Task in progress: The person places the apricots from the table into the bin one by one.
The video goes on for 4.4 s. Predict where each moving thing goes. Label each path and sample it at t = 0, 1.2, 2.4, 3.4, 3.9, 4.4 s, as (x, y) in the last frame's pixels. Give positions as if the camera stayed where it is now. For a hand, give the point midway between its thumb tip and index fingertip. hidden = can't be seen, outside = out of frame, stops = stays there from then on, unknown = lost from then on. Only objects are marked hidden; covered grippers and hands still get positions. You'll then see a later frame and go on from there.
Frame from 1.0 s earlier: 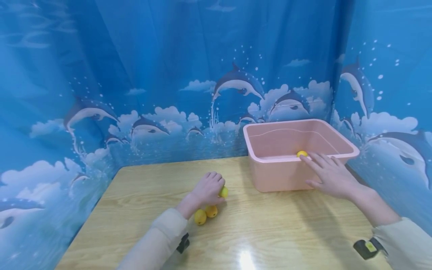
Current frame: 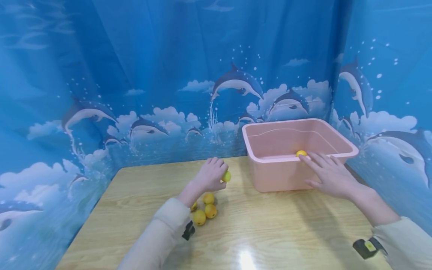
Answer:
greenish yellow apricot: (226, 176) (233, 159) (258, 145) hidden hidden hidden
left hand: (224, 178) (232, 159) (257, 145) (267, 148) (248, 147) (226, 160)

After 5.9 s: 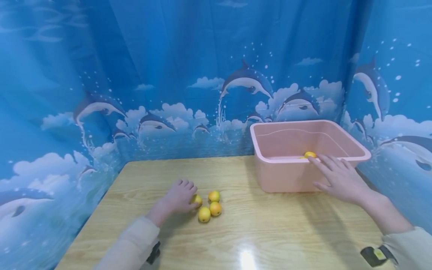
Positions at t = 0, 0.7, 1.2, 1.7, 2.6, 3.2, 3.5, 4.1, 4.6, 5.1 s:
yellow apricot: (196, 201) (197, 201) (197, 192) (205, 183) (220, 169) (232, 157) (240, 153) (255, 146) (269, 145) (277, 145)
left hand: (196, 198) (196, 202) (197, 194) (204, 185) (219, 171) (230, 160) (237, 155) (254, 148) (268, 147) (275, 145)

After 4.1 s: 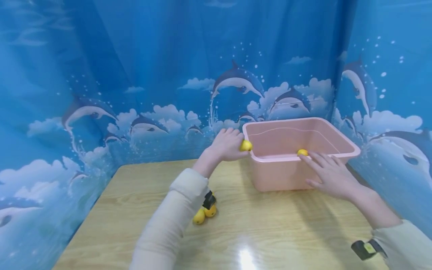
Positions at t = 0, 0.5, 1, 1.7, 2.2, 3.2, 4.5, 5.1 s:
yellow apricot: (246, 146) (259, 145) (268, 145) (274, 152) (278, 157) stops
left hand: (246, 148) (259, 146) (267, 144) (241, 145) (218, 156) (201, 188) (208, 197) (210, 195)

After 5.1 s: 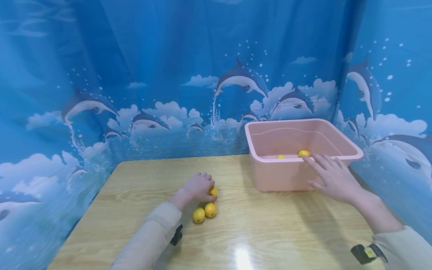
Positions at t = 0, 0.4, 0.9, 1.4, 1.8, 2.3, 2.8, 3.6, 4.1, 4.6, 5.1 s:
yellow-orange apricot: (213, 192) (214, 183) (221, 170) (239, 155) (253, 149) (265, 144) (271, 144) hidden hidden hidden hidden
left hand: (212, 194) (212, 186) (218, 172) (236, 157) (251, 151) (263, 147) (269, 146) (258, 150) (245, 170) (229, 185) (218, 200)

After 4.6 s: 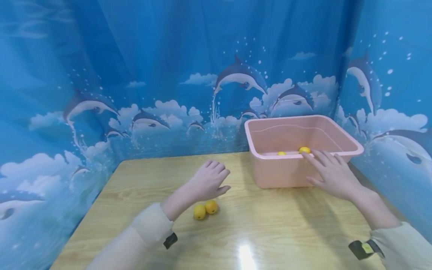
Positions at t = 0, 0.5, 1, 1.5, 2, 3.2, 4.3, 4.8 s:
orange apricot: (211, 207) (211, 207) (211, 207) (212, 207) (212, 208) (220, 193) (225, 160) (234, 149)
left hand: (228, 182) (218, 198) (212, 206) (210, 209) (212, 209) (219, 195) (225, 162) (234, 150)

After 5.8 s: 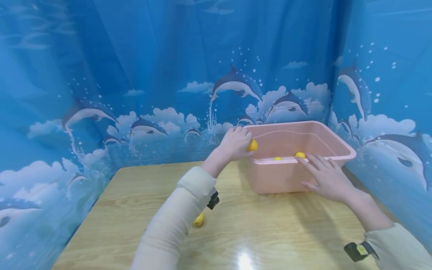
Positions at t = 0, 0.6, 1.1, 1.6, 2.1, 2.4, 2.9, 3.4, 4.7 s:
orange apricot: (252, 146) (264, 148) (260, 154) (256, 160) stops
left hand: (251, 146) (263, 148) (263, 146) (241, 147) (225, 163) (221, 173) (210, 190) (202, 205) (197, 219)

